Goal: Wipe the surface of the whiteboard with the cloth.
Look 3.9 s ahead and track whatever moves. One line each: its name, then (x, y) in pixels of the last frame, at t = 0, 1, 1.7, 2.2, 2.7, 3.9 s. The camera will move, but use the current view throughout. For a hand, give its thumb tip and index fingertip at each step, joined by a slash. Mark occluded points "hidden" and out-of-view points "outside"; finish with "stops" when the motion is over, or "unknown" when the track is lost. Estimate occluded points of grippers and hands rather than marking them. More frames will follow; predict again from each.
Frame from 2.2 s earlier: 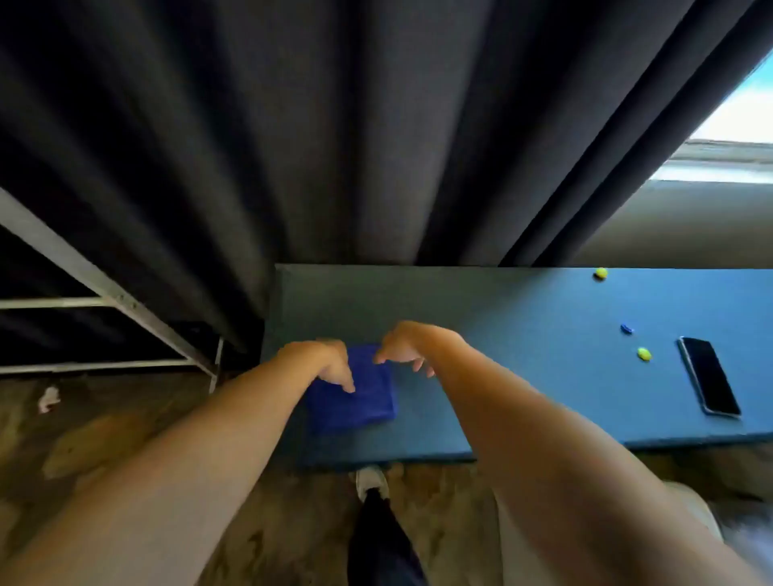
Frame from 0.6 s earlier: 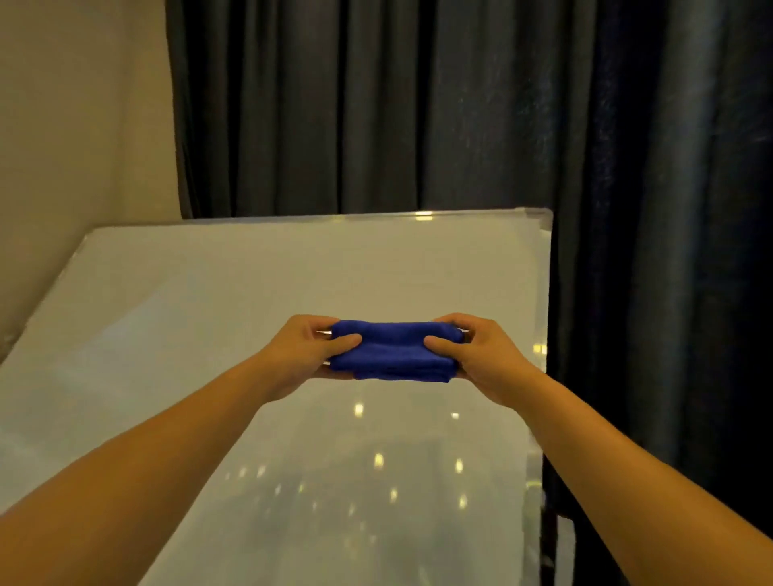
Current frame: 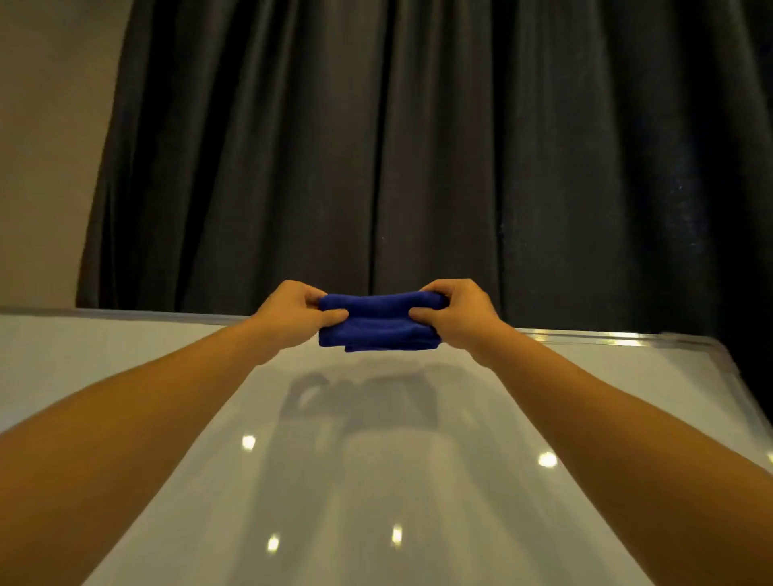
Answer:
blue cloth: (380, 320) (313, 328) (408, 331) (532, 344) (641, 340) outside
left hand: (346, 314)/(346, 309) (300, 364)/(291, 307) (316, 366)/(283, 313) (416, 374)/(381, 314) (598, 421)/(531, 341) outside
right hand: (413, 312)/(413, 304) (274, 357)/(300, 316) (398, 341)/(406, 311) (501, 344)/(520, 316) (597, 353)/(608, 322) outside

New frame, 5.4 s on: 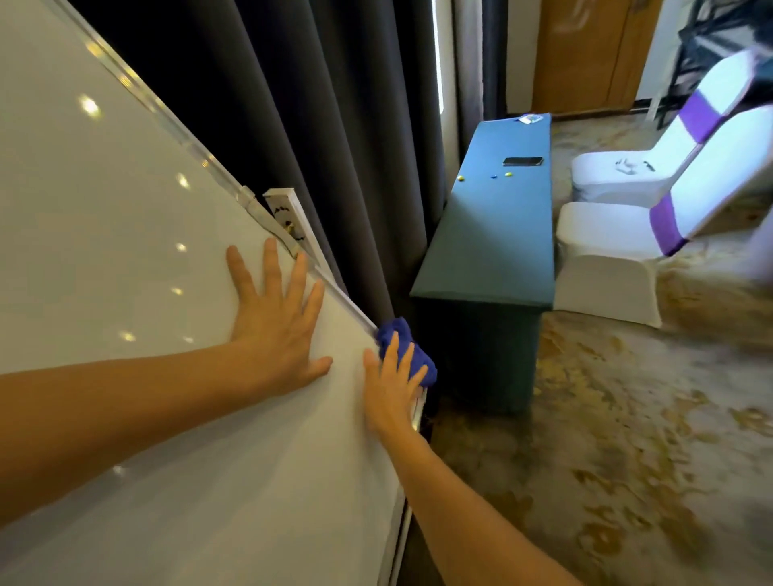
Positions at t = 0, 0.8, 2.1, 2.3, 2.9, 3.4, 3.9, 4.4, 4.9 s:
blue cloth: (405, 352) (427, 438) outside outside outside hidden hidden hidden hidden
left hand: (338, 353)/(322, 268) (373, 372)/(354, 290) outside outside outside unknown
right hand: (367, 355)/(391, 336) (420, 425)/(411, 433) outside outside outside unknown

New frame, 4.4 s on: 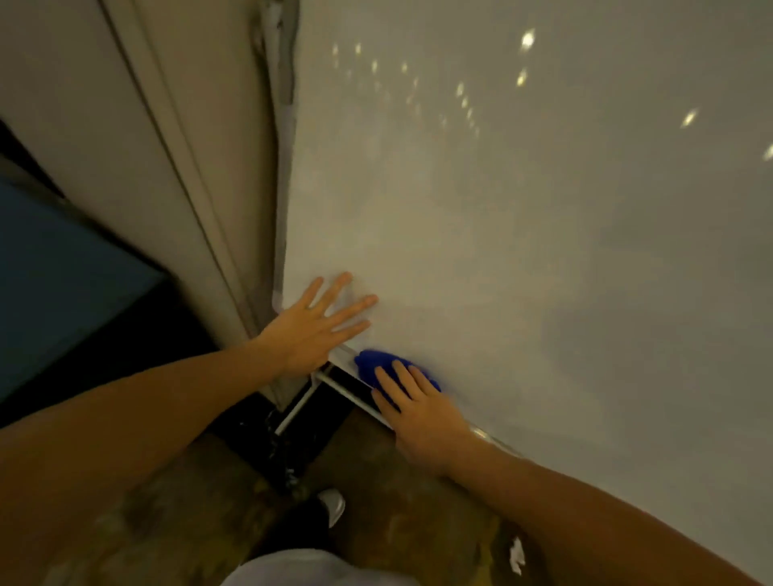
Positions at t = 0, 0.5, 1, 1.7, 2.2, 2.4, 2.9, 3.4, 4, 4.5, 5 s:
blue cloth: (394, 373) (340, 353) (266, 308) (222, 344) (217, 350) (232, 305) (254, 203) (277, 106) outside outside outside
left hand: (324, 350)/(365, 313) (324, 358)/(291, 337) (239, 294)/(277, 298) (186, 332)/(244, 328) (184, 345)/(239, 341) (189, 328)/(248, 334) (225, 255)/(258, 263) (269, 198)/(250, 161) outside outside outside
right hand: (391, 430)/(372, 384) (361, 422)/(339, 369) (282, 356)/(257, 322) (233, 370)/(218, 342) (232, 382)/(208, 358) (253, 332)/(215, 294) (265, 217)/(237, 185) (284, 155)/(273, 90) outside outside outside

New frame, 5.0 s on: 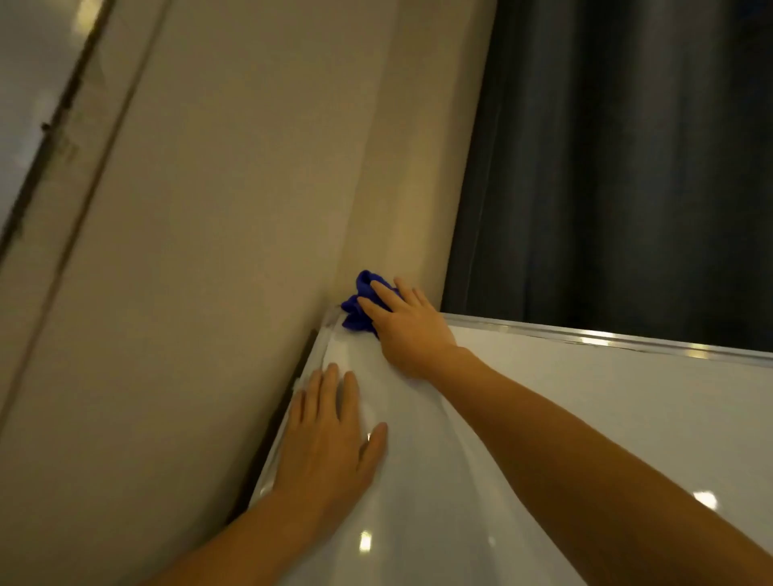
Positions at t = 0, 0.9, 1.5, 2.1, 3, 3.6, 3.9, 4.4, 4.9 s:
blue cloth: (372, 303) outside outside outside outside hidden hidden hidden hidden
left hand: (383, 419)/(346, 365) (761, 395)/(708, 339) outside outside outside unknown
right hand: (376, 321)/(362, 293) (752, 391)/(725, 344) outside outside outside unknown

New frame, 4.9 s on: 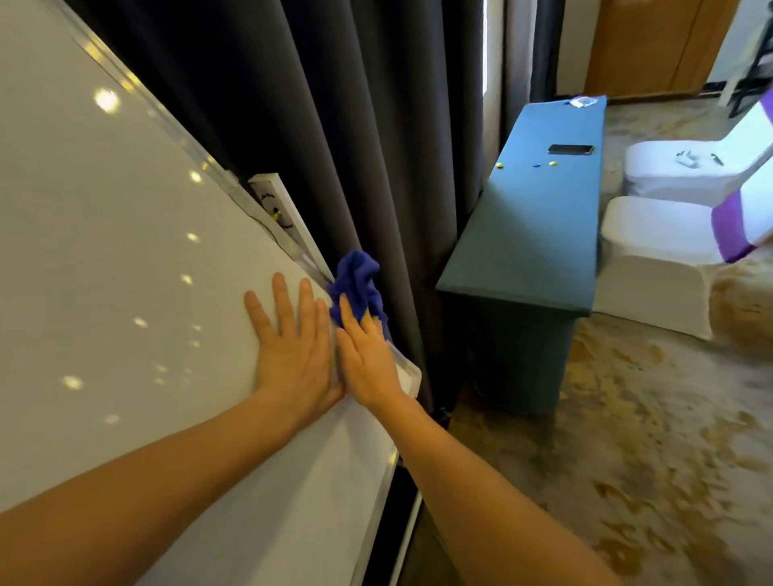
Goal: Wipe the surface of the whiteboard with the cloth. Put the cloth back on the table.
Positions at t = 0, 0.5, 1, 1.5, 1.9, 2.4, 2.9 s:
blue cloth: (359, 295) (456, 427) outside outside outside (678, 291) (579, 251)
left hand: (348, 362)/(318, 289) (388, 440)/(381, 374) outside outside outside (632, 280)/(639, 284) (558, 253)/(562, 254)
right hand: (340, 326)/(345, 296) (460, 402)/(446, 410) outside outside outside (679, 251)/(679, 258) (569, 230)/(562, 235)

